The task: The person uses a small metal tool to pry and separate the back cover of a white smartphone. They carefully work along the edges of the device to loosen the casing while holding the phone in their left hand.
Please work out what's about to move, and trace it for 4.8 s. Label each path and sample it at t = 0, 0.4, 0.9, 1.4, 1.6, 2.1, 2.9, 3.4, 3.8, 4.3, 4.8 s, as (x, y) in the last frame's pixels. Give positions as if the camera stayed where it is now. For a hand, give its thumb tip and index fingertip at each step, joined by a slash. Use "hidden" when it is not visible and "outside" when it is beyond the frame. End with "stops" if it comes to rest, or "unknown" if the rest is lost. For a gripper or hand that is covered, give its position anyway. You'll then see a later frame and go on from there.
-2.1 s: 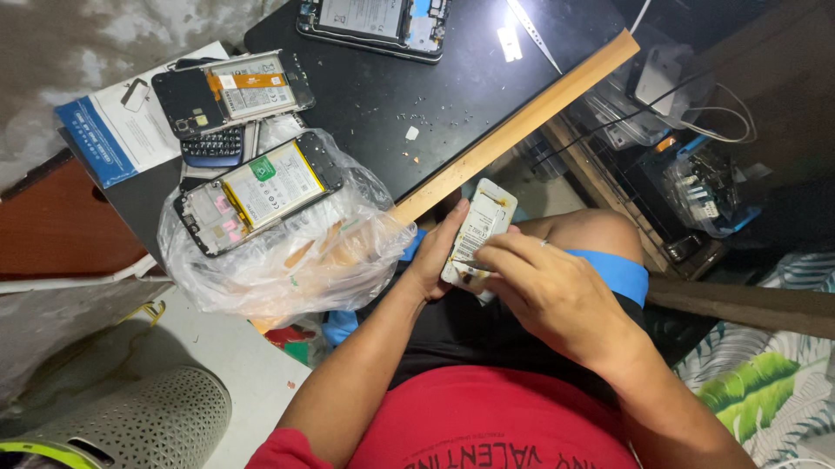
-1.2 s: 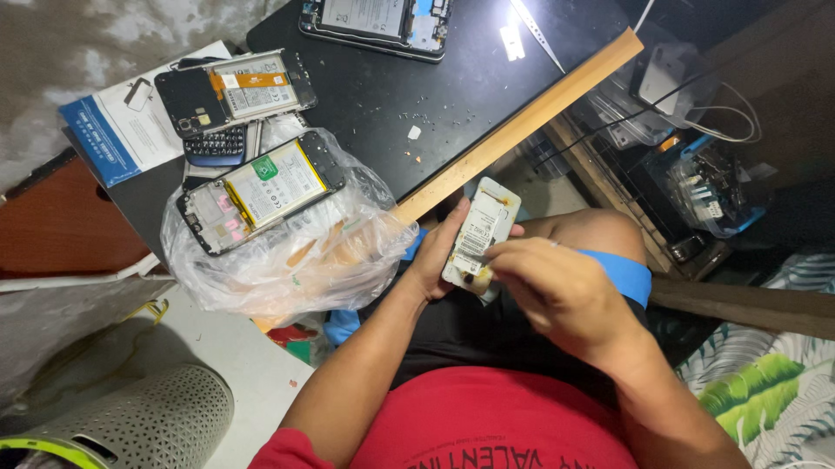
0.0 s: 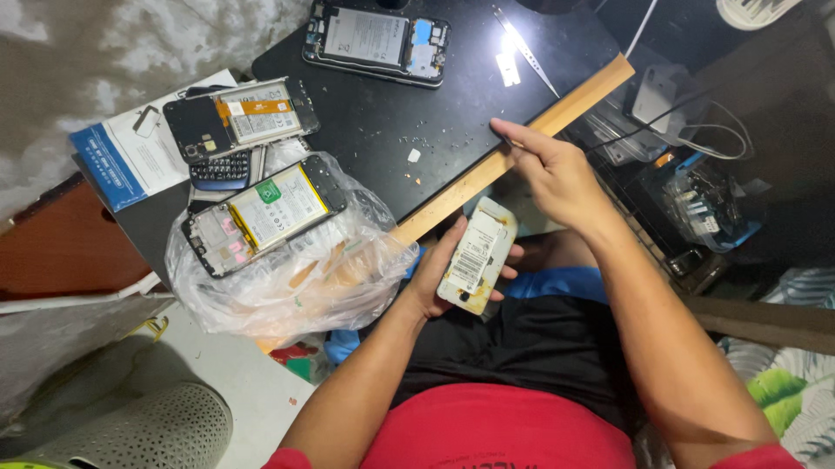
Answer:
small metal screwdriver: (519, 146) (560, 208) (524, 255) (489, 301) (490, 301) (490, 300) (491, 306) (492, 307) (488, 304) (498, 303) (497, 295)
right hand: (513, 151)/(496, 119) (536, 206)/(539, 202) (483, 325)/(489, 286) (473, 314)/(479, 290) (471, 314)/(479, 289) (471, 314)/(480, 290) (506, 324)/(506, 308) (511, 333)/(503, 318) (496, 319)/(497, 312) (500, 326)/(505, 298) (513, 317)/(510, 304)

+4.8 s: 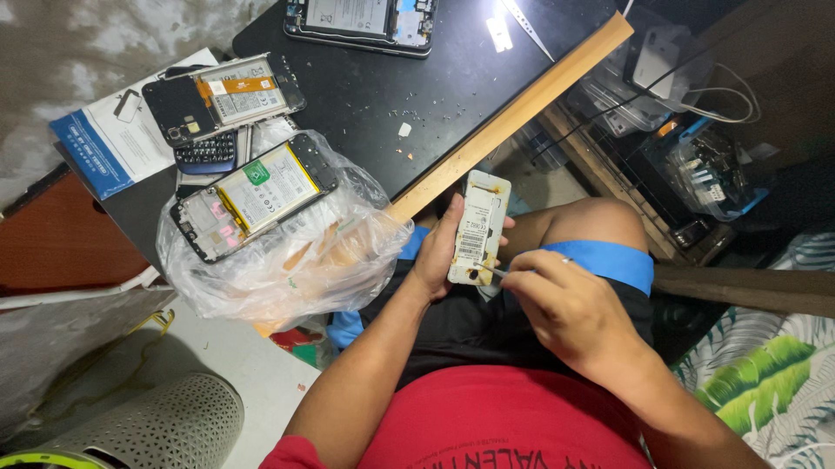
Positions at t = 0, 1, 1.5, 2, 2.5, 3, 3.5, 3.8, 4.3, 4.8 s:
white smartphone: (480, 229) (482, 237) (489, 225) (477, 203) (468, 181) (459, 177) (461, 175) (465, 174) (478, 208) (487, 216)
small metal screwdriver: (496, 271) (502, 289) (509, 291) (500, 254) (538, 218) (544, 206) (528, 214) (553, 190) (561, 173) (548, 189)
left hand: (454, 197)/(499, 202) (447, 200)/(518, 216) (444, 180)/(529, 197) (428, 165)/(497, 160) (419, 154)/(481, 136) (441, 158)/(471, 135) (444, 156)/(471, 130) (444, 172)/(461, 148) (465, 213)/(444, 187) (477, 198)/(462, 178)
right hand: (512, 292)/(509, 280) (490, 304)/(488, 272) (501, 293)/(497, 268) (486, 275)/(489, 244) (509, 227)/(520, 201) (506, 207)/(517, 188) (480, 225)/(485, 209) (512, 199)/(514, 166) (515, 181)/(511, 150) (508, 193)/(506, 154)

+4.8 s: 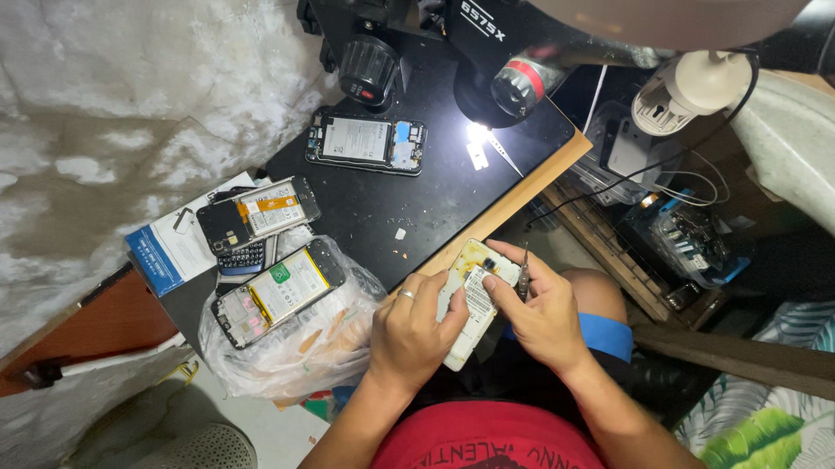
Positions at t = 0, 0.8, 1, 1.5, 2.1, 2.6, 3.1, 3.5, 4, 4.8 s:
small metal screwdriver: (523, 279) (522, 279) (524, 281) (530, 273) (512, 271) (508, 296) (509, 280) stops
left hand: (460, 291)/(446, 275) (462, 291)/(446, 276) (464, 294)/(453, 275) (470, 298)/(454, 254) (437, 282)/(479, 269) (452, 286)/(460, 246) (455, 293)/(456, 250) (452, 295)/(460, 252) (452, 298)/(458, 253) (462, 302)/(455, 249)
right hand: (489, 282)/(487, 247) (491, 281)/(491, 250) (494, 282)/(494, 252) (496, 274)/(503, 251) (497, 268)/(498, 250) (466, 306)/(476, 283) (477, 296)/(477, 282) (463, 305)/(467, 289) (463, 308)/(469, 289) (473, 292)/(473, 280)

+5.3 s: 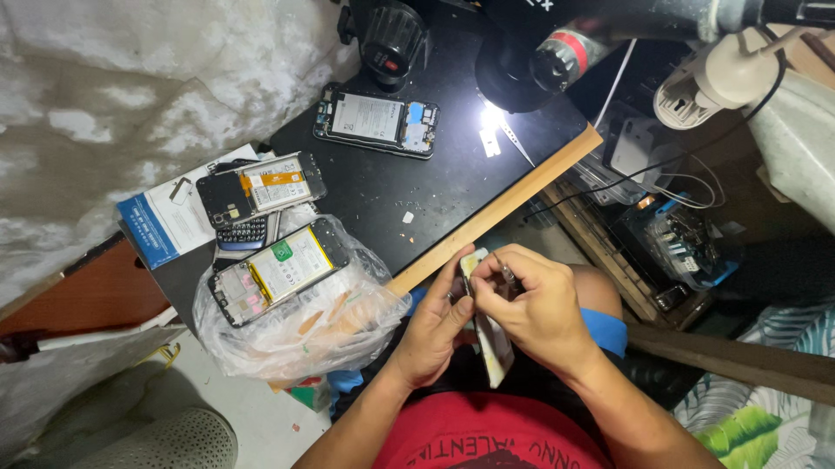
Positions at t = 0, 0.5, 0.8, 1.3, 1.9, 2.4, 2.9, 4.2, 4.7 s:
white smartphone: (487, 317) (481, 344) (469, 341) (461, 329) (449, 359) (446, 376) (441, 338) (470, 297) (471, 300)
small metal screwdriver: (506, 278) (500, 302) (493, 275) (469, 272) (457, 309) (460, 344) (477, 227) (512, 301) (508, 302)
left hand: (473, 299)/(470, 249) (466, 311)/(491, 282) (448, 302)/(477, 277) (432, 287)/(473, 273) (437, 304)/(474, 322) (442, 321)/(474, 339) (421, 296)/(453, 274) (459, 297)/(450, 243) (460, 304)/(452, 248)
right hand: (479, 284)/(483, 275) (481, 309)/(489, 297) (471, 285)/(478, 278) (457, 282)/(455, 271) (465, 320)/(459, 299) (476, 346)/(469, 322) (458, 240)/(461, 230) (477, 329)/(480, 307) (476, 335)/(483, 314)

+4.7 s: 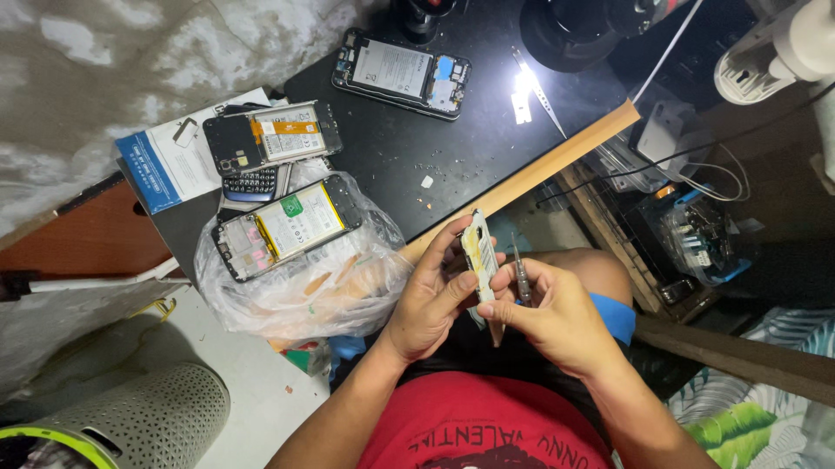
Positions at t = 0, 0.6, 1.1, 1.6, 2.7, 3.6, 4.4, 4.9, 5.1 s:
white smartphone: (484, 275) (485, 276) (484, 275) (482, 278) (476, 286) (474, 286) (478, 282) (481, 291) (480, 292)
small metal screwdriver: (522, 280) (518, 282) (519, 280) (520, 281) (509, 281) (510, 282) (523, 273) (541, 286) (542, 288)
left hand: (474, 278)/(469, 220) (473, 280)/(471, 223) (469, 276)/(467, 218) (463, 271)/(463, 215) (467, 298)/(469, 222) (462, 283)/(457, 223) (464, 275)/(456, 217) (449, 285)/(462, 214) (448, 288)/(461, 215)
right hand: (487, 311)/(495, 291) (483, 310)/(490, 293) (482, 309)/(492, 296) (478, 311)/(492, 296) (477, 315)/(493, 305) (485, 315)/(483, 295) (498, 292)/(484, 279) (518, 314)/(499, 301) (519, 317)/(497, 304)

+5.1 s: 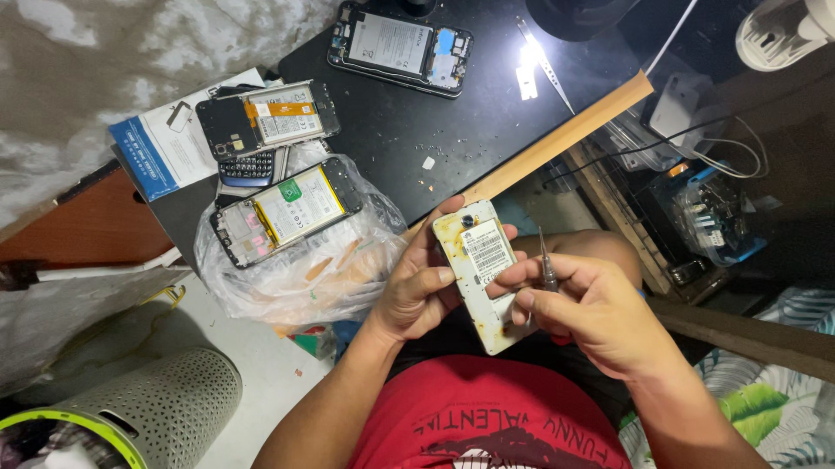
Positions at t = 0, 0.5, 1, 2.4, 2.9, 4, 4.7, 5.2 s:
white smartphone: (484, 276) (483, 271) (479, 260) (478, 253) (477, 258) (488, 268) (485, 251) (495, 251)
small metal screwdriver: (548, 271) (548, 271) (528, 275) (515, 265) (520, 269) (551, 254) (557, 279) (572, 253)
left hand: (451, 273)/(464, 197) (452, 279)/(463, 200) (468, 283)/(475, 211) (466, 276)/(464, 206) (470, 281)/(471, 213) (476, 290)/(480, 218) (467, 276)/(450, 214) (489, 292)/(498, 262)
right hand: (524, 301)/(502, 288) (523, 288)/(505, 280) (486, 310)/(492, 276) (480, 300)/(494, 274) (481, 304)/(490, 286) (518, 257)/(506, 265) (503, 311)/(522, 241) (520, 295)/(525, 218)

